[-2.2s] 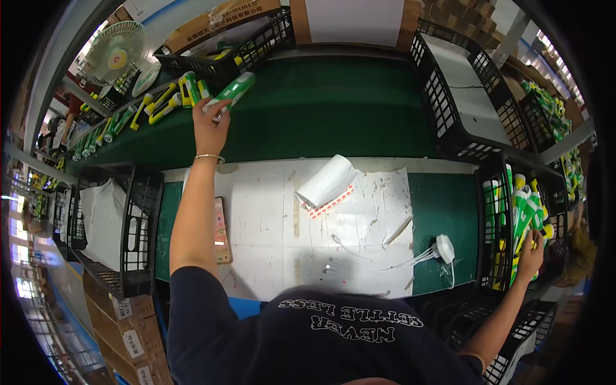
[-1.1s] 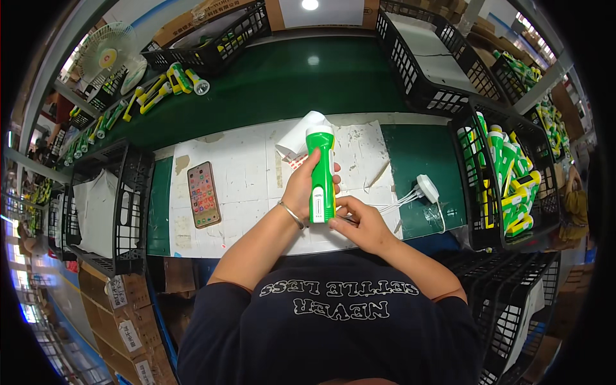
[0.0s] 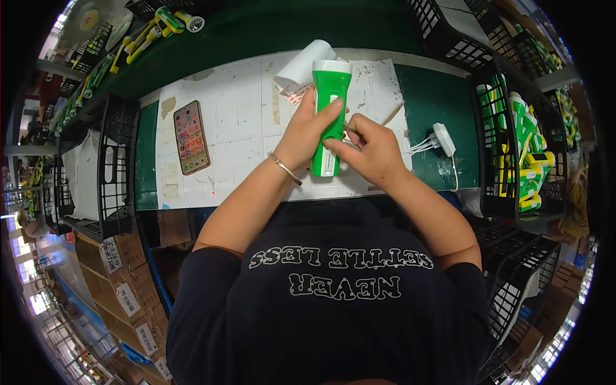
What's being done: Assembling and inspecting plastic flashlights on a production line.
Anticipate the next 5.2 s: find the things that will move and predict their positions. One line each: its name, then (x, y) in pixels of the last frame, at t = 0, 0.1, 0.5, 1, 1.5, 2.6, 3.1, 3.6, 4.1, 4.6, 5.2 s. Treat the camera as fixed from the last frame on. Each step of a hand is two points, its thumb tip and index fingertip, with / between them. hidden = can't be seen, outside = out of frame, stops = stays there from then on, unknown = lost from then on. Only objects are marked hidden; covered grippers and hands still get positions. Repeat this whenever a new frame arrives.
green and yellow flashlight: (329, 117) (325, 123) (325, 134) (305, 129) (312, 121) (415, 53) (527, 131) stops
green and yellow flashlight: (189, 20) (189, 20) (189, 20) (189, 20) (189, 20) (189, 20) (189, 20) (208, 15) (290, 58) (325, 111) (327, 125)
white multi-head charging cable: (360, 160) (357, 160) (374, 155) (362, 141) (350, 121) (368, 142) (368, 142) (368, 142) (368, 142) (374, 155) (364, 159)
left hand: (329, 97)/(338, 92) (334, 105)/(334, 95) (326, 151)/(327, 117) (306, 160)/(300, 129) (315, 150)/(305, 116) (299, 78)/(304, 57) (235, 29)/(217, 16) (224, 31)/(214, 18) (262, 36)/(296, 42) (316, 85)/(336, 91) (316, 87)/(333, 93)
right hand: (333, 145)/(360, 147) (343, 134)/(371, 141) (360, 141)/(355, 103) (337, 131)/(339, 105) (341, 119)/(341, 122) (429, 113)/(437, 103) (531, 150)/(531, 158) (537, 161)/(538, 162) (539, 142)/(540, 136) (370, 161)/(373, 150) (344, 187)/(355, 184)

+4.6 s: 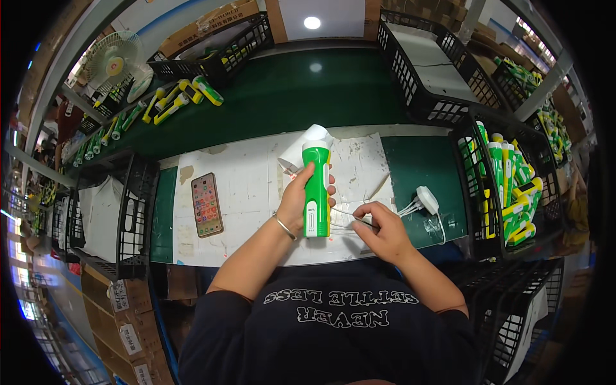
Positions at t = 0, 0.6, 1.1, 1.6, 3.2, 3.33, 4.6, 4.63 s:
green and yellow flashlight: (317, 188) (319, 197) (316, 204) (316, 203) (321, 187) (322, 187) (513, 181) (510, 174)
green and yellow flashlight: (208, 90) (208, 90) (208, 90) (208, 90) (208, 90) (208, 90) (208, 90) (224, 76)
white multi-head charging cable: (361, 219) (352, 224) (357, 204) (366, 211) (351, 184) (352, 183) (366, 216) (366, 216)
left hand: (311, 163)/(328, 167) (310, 167)/(325, 170) (326, 188)/(322, 173) (284, 230)/(287, 207) (323, 206)/(310, 177) (324, 207)/(312, 177) (241, 89)/(228, 85) (234, 91)/(223, 89)
right hand: (357, 225)/(360, 216) (336, 249)/(345, 246) (339, 199)/(362, 206) (357, 210)/(348, 172) (339, 185)/(340, 186) (339, 183)/(340, 187) (502, 198)/(518, 193) (498, 196)/(517, 188)

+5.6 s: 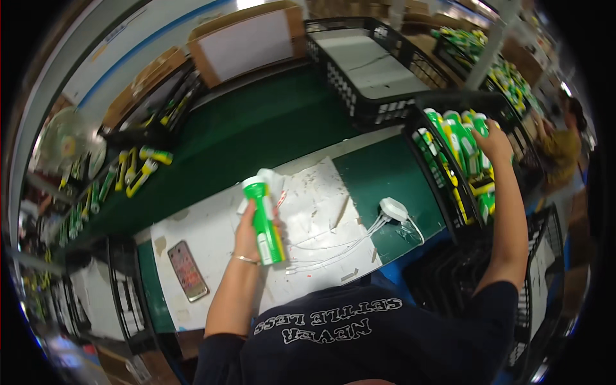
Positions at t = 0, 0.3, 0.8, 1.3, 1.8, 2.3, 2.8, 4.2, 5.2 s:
green and yellow flashlight: (264, 221) (277, 233) (282, 251) (278, 255) (280, 260) (263, 255) (277, 242) (474, 139) (473, 143)
green and yellow flashlight: (141, 178) (141, 178) (141, 178) (141, 178) (141, 178) (141, 178) (141, 178) (155, 188) (277, 243)
white multi-head charging cable: (337, 246) (337, 246) (324, 246) (317, 244) (332, 243) (320, 236) (310, 213) (333, 243) (333, 243)
left hand: (247, 201)/(268, 202) (265, 208)/(283, 213) (273, 222)/(285, 218) (282, 233)/(280, 218) (287, 266)/(280, 241) (278, 272)/(270, 252) (291, 252)/(272, 234) (175, 197)/(160, 178) (268, 212)/(284, 215)
right hand: (470, 134)/(482, 122) (384, 202)/(389, 185) (308, 260)/(312, 256) (293, 258)/(314, 252) (312, 248)/(298, 214) (297, 245)/(288, 221) (294, 237)/(299, 235) (478, 159)/(485, 158) (342, 225)/(344, 209)

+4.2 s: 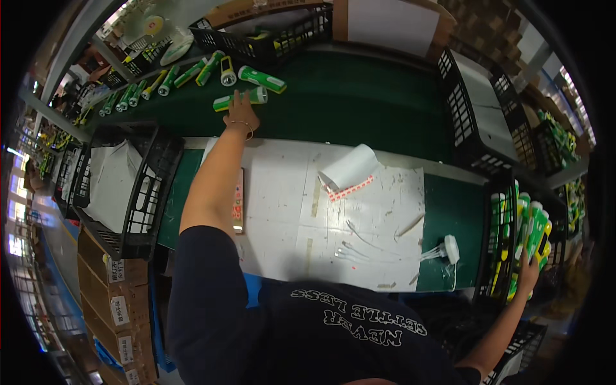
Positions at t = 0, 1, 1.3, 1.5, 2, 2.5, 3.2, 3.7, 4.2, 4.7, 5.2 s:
green and yellow flashlight: (241, 99) (369, 232) (371, 243) (370, 252) (345, 250) (329, 252) (360, 254) (337, 226) (367, 227) (372, 233) (350, 210)
white multi-head charging cable: (377, 247) (377, 247) (392, 239) (379, 241) (369, 253) (413, 221) (396, 244) (369, 215) (384, 208) (390, 211) (382, 234)
left hand: (254, 119)/(248, 92) (358, 188)/(368, 199) (360, 196)/(369, 206) (368, 202)/(371, 205) (352, 194)/(357, 196) (368, 224)/(361, 208) (313, 242)/(320, 223) (341, 237)/(332, 203) (355, 234)/(348, 200) (358, 234)/(352, 198) (349, 213)/(335, 183)
right hand: (525, 251)/(529, 255) (416, 240)/(424, 226) (391, 253)/(393, 250) (380, 254)/(385, 253) (348, 292)/(365, 287) (397, 214)/(410, 219) (388, 248)/(390, 207) (361, 223)/(366, 218) (377, 222)/(377, 222) (380, 222)/(380, 226) (377, 237)/(381, 236)

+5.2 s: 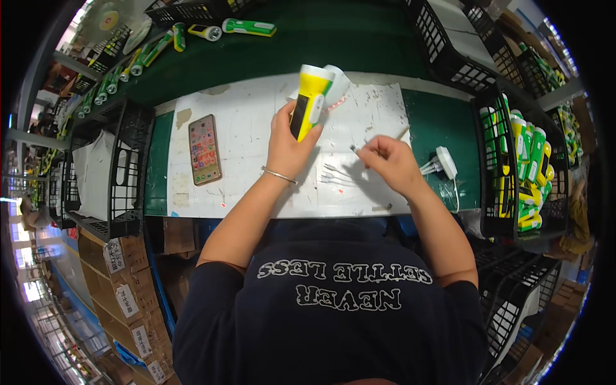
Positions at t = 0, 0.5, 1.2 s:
green and yellow flashlight: (308, 106) (535, 120) hidden
left hand: (323, 133)/(303, 105) (317, 66)/(300, 54) (274, 33)/(262, 27)
right hand: (358, 153)/(363, 154) (519, 146)/(525, 139) (528, 168)/(534, 180)

